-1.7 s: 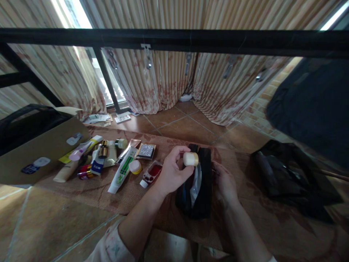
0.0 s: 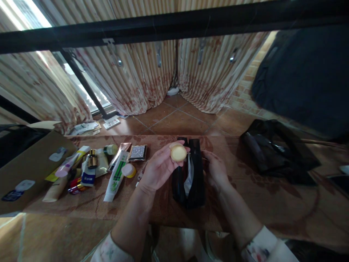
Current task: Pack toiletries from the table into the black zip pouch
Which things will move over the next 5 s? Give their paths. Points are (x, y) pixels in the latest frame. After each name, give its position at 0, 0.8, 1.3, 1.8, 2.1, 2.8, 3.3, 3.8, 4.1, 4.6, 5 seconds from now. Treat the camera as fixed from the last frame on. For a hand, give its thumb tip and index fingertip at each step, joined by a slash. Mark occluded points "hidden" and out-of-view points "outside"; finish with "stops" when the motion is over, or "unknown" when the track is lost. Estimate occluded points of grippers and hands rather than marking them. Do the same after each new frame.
small cream jar with gold lid: (178, 153) (178, 152) (179, 154) (179, 154) (181, 154) (182, 153) (186, 165) (188, 155) stops
small black mesh zip pouch: (189, 175) (189, 175) (189, 175) (189, 175) (189, 175) (189, 175) (189, 175) (189, 175) (187, 174) (189, 162) (189, 162)
left hand: (172, 148)/(184, 143) (189, 160)/(183, 145) (189, 161)/(185, 147) (187, 161)/(183, 147) (187, 162)/(183, 150) (186, 159)/(184, 145) (181, 157)/(182, 144) (175, 152)/(172, 145) (182, 164)/(178, 156) (172, 157)/(172, 146) (176, 155)/(173, 147)
right hand: (201, 152)/(200, 152) (203, 152)/(202, 152) (204, 151)/(203, 151) (206, 152)/(206, 153) (206, 153)/(206, 154) (206, 154)/(205, 155) (206, 155)/(205, 154) (207, 153)/(207, 158) (196, 164)/(199, 153) (202, 155)/(204, 144) (200, 152)/(206, 144)

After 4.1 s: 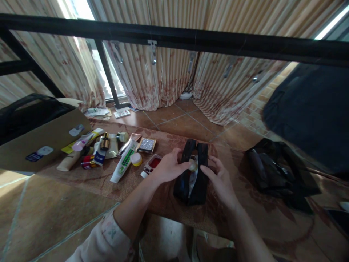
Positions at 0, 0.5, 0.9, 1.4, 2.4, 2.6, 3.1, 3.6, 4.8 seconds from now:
small black mesh zip pouch: (192, 173) (196, 163) (196, 163) (195, 163) (195, 163) (195, 163) (195, 163) (198, 162) (193, 162)
flat red bottle with white cap: (152, 164) (152, 164) (152, 164) (155, 164) (159, 162) (157, 155) (156, 156) stops
left hand: (189, 162)/(186, 155) (182, 154)/(183, 144) (186, 154)/(183, 146) (169, 157)/(168, 152) (163, 168)/(158, 161) (160, 160)/(156, 154) (172, 151)/(168, 144) (178, 162)/(182, 143) (182, 163)/(191, 150)
right hand: (203, 166)/(206, 156) (210, 158)/(213, 149) (209, 155)/(214, 150) (218, 154)/(218, 152) (217, 155)/(217, 153) (217, 156)/(217, 154) (216, 152)/(212, 153) (215, 165)/(216, 152) (197, 170)/(200, 156)

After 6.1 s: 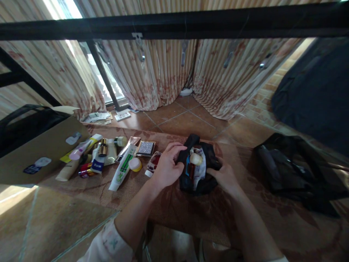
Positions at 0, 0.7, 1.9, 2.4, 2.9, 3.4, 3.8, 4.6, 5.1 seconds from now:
left hand: (178, 165)/(189, 151) (178, 163)/(188, 151) (182, 160)/(190, 152) (182, 161)/(191, 153) (182, 161)/(190, 152) (182, 161)/(189, 152) (183, 160)/(189, 152) (185, 178)/(189, 165) unknown
right hand: (206, 168)/(207, 158) (212, 160)/(214, 150) (208, 167)/(208, 154) (208, 170)/(206, 156) (197, 169)/(205, 155) (199, 168)/(205, 155) (199, 168)/(205, 155) (212, 156)/(207, 157) (204, 163)/(202, 159)

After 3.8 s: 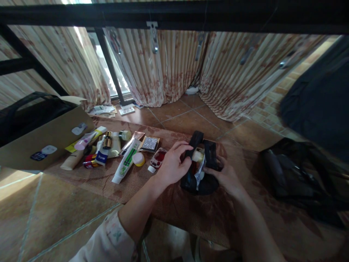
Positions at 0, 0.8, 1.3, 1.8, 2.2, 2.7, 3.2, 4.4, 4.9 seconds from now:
left hand: (188, 158)/(195, 150) (189, 176)/(193, 163) unknown
right hand: (203, 167)/(209, 155) (217, 156)/(212, 157) (208, 162)/(206, 158) unknown

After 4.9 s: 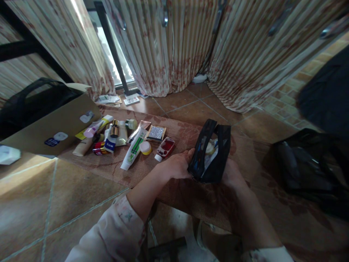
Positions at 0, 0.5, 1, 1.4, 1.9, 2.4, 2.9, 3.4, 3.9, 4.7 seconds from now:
small black mesh zip pouch: (210, 152) (210, 152) (209, 153) (209, 153) (209, 153) (209, 153) (209, 153) (209, 153) (206, 151) (199, 150)
left hand: (197, 179)/(202, 155) (195, 177)/(200, 155) (187, 174)/(187, 162) (186, 175)/(181, 171) (188, 174)/(182, 173) (182, 178)/(181, 180) (203, 199)/(199, 196) (209, 187)/(201, 188) (185, 172)/(181, 177) (171, 144)/(169, 148)

